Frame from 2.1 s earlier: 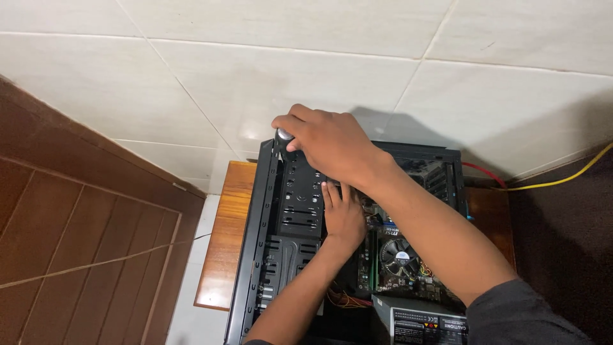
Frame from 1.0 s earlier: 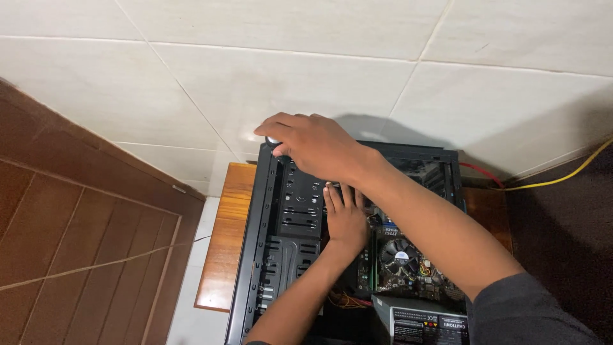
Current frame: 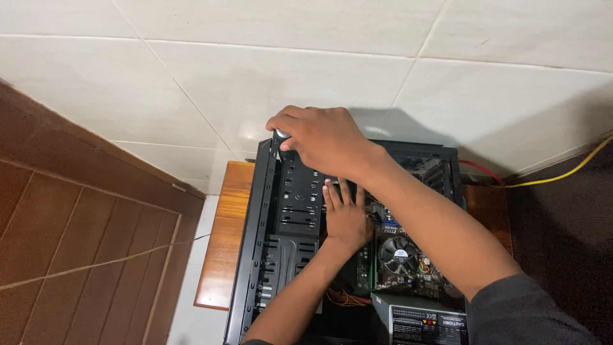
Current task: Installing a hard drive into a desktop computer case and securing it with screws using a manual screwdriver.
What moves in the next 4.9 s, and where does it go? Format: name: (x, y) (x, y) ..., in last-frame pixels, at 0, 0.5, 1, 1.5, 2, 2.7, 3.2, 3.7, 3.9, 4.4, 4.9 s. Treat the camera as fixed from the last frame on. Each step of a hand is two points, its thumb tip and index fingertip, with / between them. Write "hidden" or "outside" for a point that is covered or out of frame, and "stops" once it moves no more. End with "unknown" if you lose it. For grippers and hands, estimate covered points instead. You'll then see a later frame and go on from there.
screwdriver with dark green handle: (280, 141) (279, 145) (288, 145) (279, 109) (496, 192) (510, 300) (504, 290) (595, 294) (536, 270) (461, 231) (403, 228)
small metal screw: hidden hidden hidden hidden hidden hidden hidden (530, 290) (500, 276) (424, 243) (363, 192)
left hand: (368, 220)/(358, 181) (367, 222)/(358, 188) (367, 221)/(360, 185) (372, 227)/(360, 184) (365, 222)/(354, 179) (363, 226)/(355, 185) (362, 224)/(354, 185) (367, 221)/(358, 187) (417, 242)/(423, 236) (422, 243)/(429, 237) (354, 187)/(360, 188)
right hand: (283, 145)/(276, 130) (282, 149)/(271, 134) (291, 147)/(286, 138) (297, 105)/(274, 88) (506, 233)/(510, 183) (500, 321)/(507, 331) (493, 305)/(501, 309) (530, 293)/(550, 299) (485, 276)/(504, 282) (425, 245)/(435, 243) (411, 247)/(408, 231)

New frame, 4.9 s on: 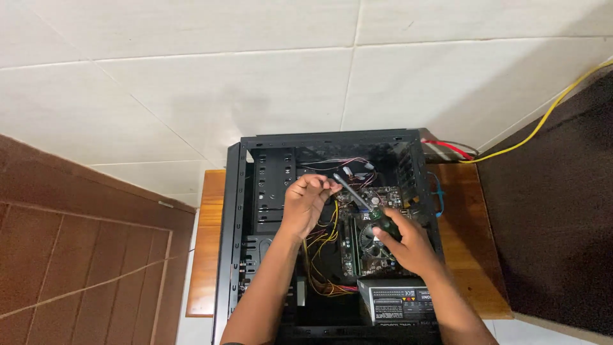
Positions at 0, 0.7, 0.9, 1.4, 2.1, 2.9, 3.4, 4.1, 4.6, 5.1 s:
screwdriver with dark green handle: (374, 213) (372, 217) (370, 219) (365, 221) (395, 199) (408, 188) (356, 165) (323, 162) (277, 146) (271, 143)
small metal screw: (329, 182) (324, 189) (322, 188) (318, 184) (328, 182) (345, 165) (295, 166) (278, 173) (272, 182) (272, 182)
left hand: (319, 179)/(326, 179) (323, 187)/(327, 184) (322, 188)/(324, 181) (322, 189)/(321, 178) (328, 187)/(328, 180) (337, 213)/(325, 182) (339, 216)/(325, 174) stops
right hand: (384, 230)/(380, 215) (380, 233)/(379, 216) (377, 236)/(380, 215) (381, 240)/(378, 219) (439, 208)/(431, 194) (455, 201)/(443, 192) (390, 163)/(399, 153) (337, 161)/(351, 144) (285, 143)/(268, 128) (271, 147)/(270, 128)

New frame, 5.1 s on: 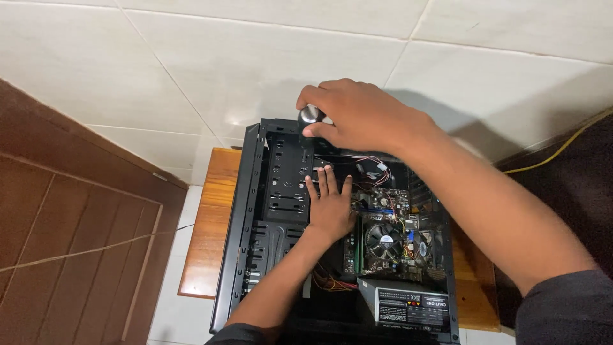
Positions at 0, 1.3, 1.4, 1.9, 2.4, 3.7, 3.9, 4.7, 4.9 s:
right hand: (309, 132)/(309, 111) (311, 125)/(309, 115) (325, 118)/(307, 111) (301, 119)/(315, 101) (325, 124)/(314, 116) (309, 123)/(321, 100) (326, 116)/(304, 108) (312, 123)/(311, 109) (326, 121)/(312, 111)

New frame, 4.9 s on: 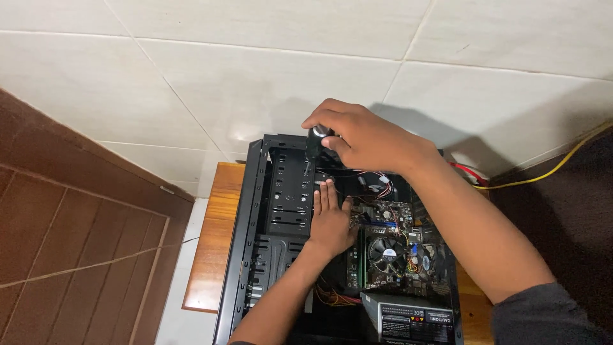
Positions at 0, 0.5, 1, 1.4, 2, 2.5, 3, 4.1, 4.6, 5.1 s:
screwdriver with dark green handle: (315, 143) (314, 137) (315, 140) (312, 144) (318, 139) (314, 141) (313, 146) (313, 145) (321, 142) (316, 129)
right hand: (324, 140)/(310, 130) (310, 138)/(309, 126) (315, 145)/(313, 126) (318, 139)/(304, 132) (305, 146)/(313, 125) (308, 152)/(311, 130) (326, 143)/(303, 136) (316, 152)/(306, 137) (299, 157)/(310, 141) (283, 116)/(301, 142)

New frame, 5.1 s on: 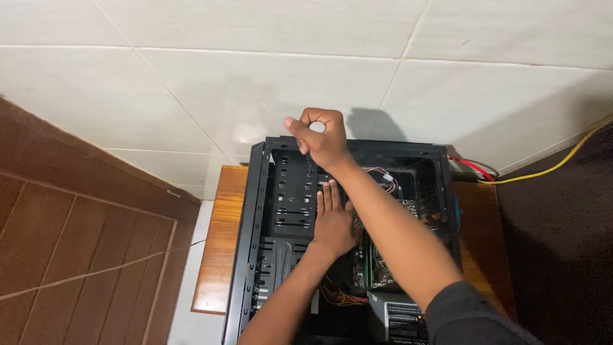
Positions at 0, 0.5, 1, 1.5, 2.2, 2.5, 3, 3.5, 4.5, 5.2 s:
screwdriver with dark green handle: (316, 131) (314, 131) (320, 137) (298, 142) (292, 131) (298, 131) (310, 122) (399, 135) (465, 198) (453, 197)
left hand: (362, 227)/(350, 199) (363, 229)/(350, 194) (364, 228)/(354, 194) (362, 230)/(352, 199) (366, 228)/(352, 198) (366, 234)/(351, 195) (363, 232)/(350, 192) (353, 226)/(345, 192) (315, 215)/(320, 183) (317, 217)/(336, 205)
right hand: (283, 119)/(301, 145) (286, 116)/(298, 135) (296, 117)/(305, 145) (272, 149)/(284, 143) (273, 138)/(280, 134) (279, 133)/(285, 131) (280, 124)/(293, 125) (379, 137)/(391, 133) (440, 225)/(442, 196) (429, 227)/(432, 196)

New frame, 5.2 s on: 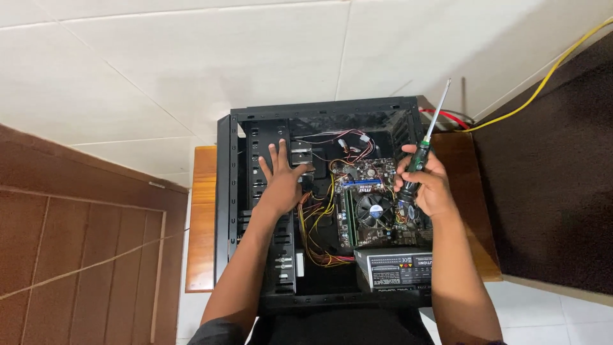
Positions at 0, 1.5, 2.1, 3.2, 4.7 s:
screwdriver with dark green handle: (424, 146) (441, 147) (439, 146) (434, 145) (428, 143)
left hand: (294, 184)/(311, 170) (315, 179)/(305, 143) (312, 179)/(309, 168) (246, 257)/(236, 262) (223, 185)/(217, 174)
right hand: (404, 178)/(404, 148) (425, 176)/(419, 147) (423, 176)/(417, 148) (416, 173)/(413, 149) (409, 176)/(407, 148)

